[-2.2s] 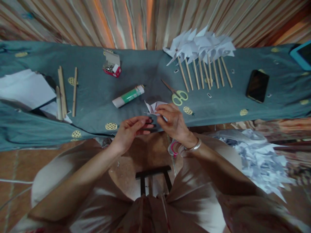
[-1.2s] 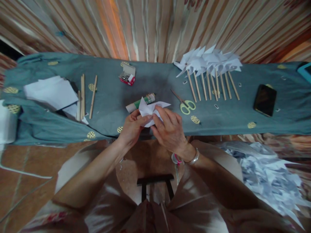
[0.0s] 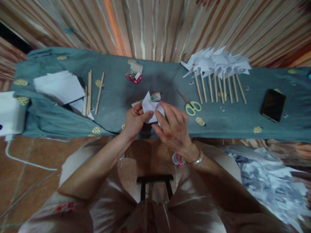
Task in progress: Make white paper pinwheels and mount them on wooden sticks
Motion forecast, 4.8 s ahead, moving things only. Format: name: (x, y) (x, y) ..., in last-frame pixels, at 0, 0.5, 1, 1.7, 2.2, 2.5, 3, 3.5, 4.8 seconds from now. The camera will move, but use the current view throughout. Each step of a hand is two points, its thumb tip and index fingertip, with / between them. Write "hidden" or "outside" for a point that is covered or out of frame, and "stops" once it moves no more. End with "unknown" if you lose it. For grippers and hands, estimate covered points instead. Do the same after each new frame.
white paper pinwheel: (153, 110) (156, 109) (157, 110) (161, 110) (161, 111) (160, 111) (160, 111) (161, 110) (168, 110)
left hand: (156, 112)/(153, 106) (157, 110)/(153, 103) (158, 112)/(155, 101) (162, 112)/(158, 105) (161, 113)/(158, 104) (161, 114)/(158, 104) (160, 113)/(157, 103) (162, 113)/(158, 103) (171, 112)/(166, 103)
right hand: (154, 125)/(154, 111) (157, 114)/(167, 98) (157, 112)/(163, 99) (161, 111)/(164, 104) (160, 112)/(163, 105) (160, 112)/(162, 106) (160, 112)/(163, 104) (160, 111)/(163, 105) (168, 110)/(171, 106)

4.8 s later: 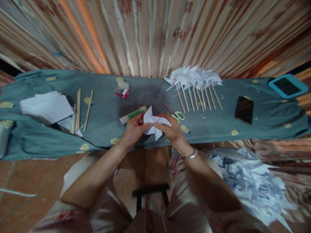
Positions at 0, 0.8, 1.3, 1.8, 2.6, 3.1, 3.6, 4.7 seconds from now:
white paper pinwheel: (154, 123) (169, 117) (168, 115) (161, 117) (150, 127) (147, 126) (144, 130) (100, 108)
left hand: (155, 125)/(151, 116) (169, 119)/(166, 111) (169, 117)/(165, 109) (162, 118)/(158, 110) (149, 128)/(148, 116) (146, 127)/(145, 117) (144, 131)/(143, 120) (106, 108)/(98, 105)
right hand: (153, 123)/(156, 118) (168, 118)/(171, 113) (168, 116)/(171, 111) (160, 118)/(164, 113) (147, 129)/(153, 124) (144, 128)/(151, 122) (139, 133)/(147, 126) (159, 111)/(165, 108)

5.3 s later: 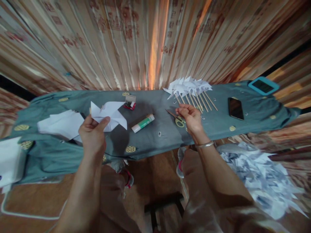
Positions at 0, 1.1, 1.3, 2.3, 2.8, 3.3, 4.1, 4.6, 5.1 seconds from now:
white paper pinwheel: (109, 116) (103, 115) (105, 114) (105, 115) (106, 114) (106, 115) (117, 113) (130, 114) (136, 115)
left hand: (113, 118)/(103, 118) (106, 116)/(98, 115) (106, 117)/(99, 116) (107, 116)/(100, 114) (107, 117)/(100, 115) (107, 116)/(101, 116) (120, 115)/(109, 117) (133, 116)/(125, 114) (137, 117)/(131, 112)
right hand: (177, 108)/(180, 107) (127, 104)/(127, 103) (127, 108)/(127, 102) unknown

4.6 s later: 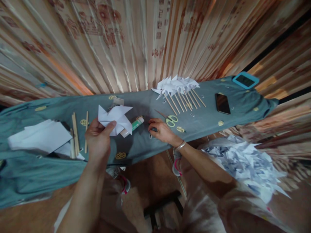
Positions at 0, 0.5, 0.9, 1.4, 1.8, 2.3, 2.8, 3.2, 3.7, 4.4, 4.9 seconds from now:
white paper pinwheel: (115, 120) (122, 120) (121, 121) (123, 120) (128, 121) (140, 123) (147, 122) (141, 121) (143, 121) (149, 123) (149, 124)
small metal thumbtack: hidden hidden hidden hidden hidden (149, 129) (155, 122) hidden hidden (152, 122) (151, 122)
left hand: (118, 121)/(110, 120) (123, 122)/(117, 117) (123, 123)/(116, 120) (124, 122)/(117, 122) (130, 123)/(123, 118) (139, 125)/(133, 118) (147, 125)/(140, 116) (142, 122)/(134, 114) (143, 124)/(136, 113) (150, 124)/(143, 115) (151, 125)/(143, 117)
right hand: (150, 131)/(148, 132) (147, 130)/(146, 130) (149, 131)/(147, 133) (154, 130)/(152, 133) (151, 131)/(149, 133) (150, 128)/(150, 130) (157, 123)/(156, 125) (161, 124)/(158, 125) (159, 116)/(159, 119) (151, 121)/(158, 126) (150, 122)/(155, 125)

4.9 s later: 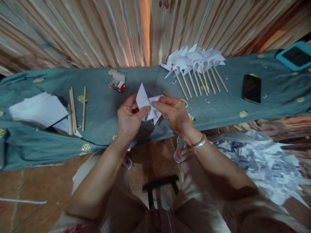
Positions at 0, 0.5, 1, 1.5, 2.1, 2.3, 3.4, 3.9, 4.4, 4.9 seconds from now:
white paper pinwheel: (149, 106) (149, 106) (147, 105) (140, 100) (139, 100) (139, 100) (148, 104) stops
small metal thumbtack: (151, 104) (150, 104) hidden hidden hidden hidden (151, 108) (151, 109) stops
left hand: (152, 107)/(143, 96) (151, 107)/(143, 96) (147, 104)/(141, 97) (139, 102)/(135, 97) (138, 99)/(133, 96) (140, 100)/(133, 96) (151, 106)/(142, 92) (152, 106)/(142, 92) (153, 106)/(143, 93) (155, 109)/(145, 94)
right hand: (149, 103)/(157, 108) (149, 102)/(156, 108) (157, 93)/(161, 103) (172, 104)/(167, 103) (162, 111)/(159, 112) (157, 116)/(154, 117) (151, 110)/(153, 110) (150, 110)/(152, 111) (149, 111)/(153, 111) (151, 113)/(154, 112)

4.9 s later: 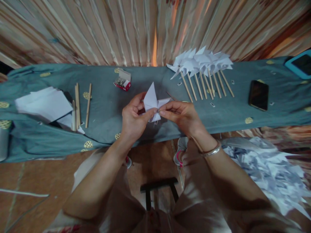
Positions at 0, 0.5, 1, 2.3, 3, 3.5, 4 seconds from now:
left hand: (160, 109)/(151, 94) (159, 111)/(153, 98) (160, 113)/(153, 98) (152, 105)/(145, 96) (156, 107)/(148, 93) (158, 108)/(149, 89) (156, 108)/(150, 93)

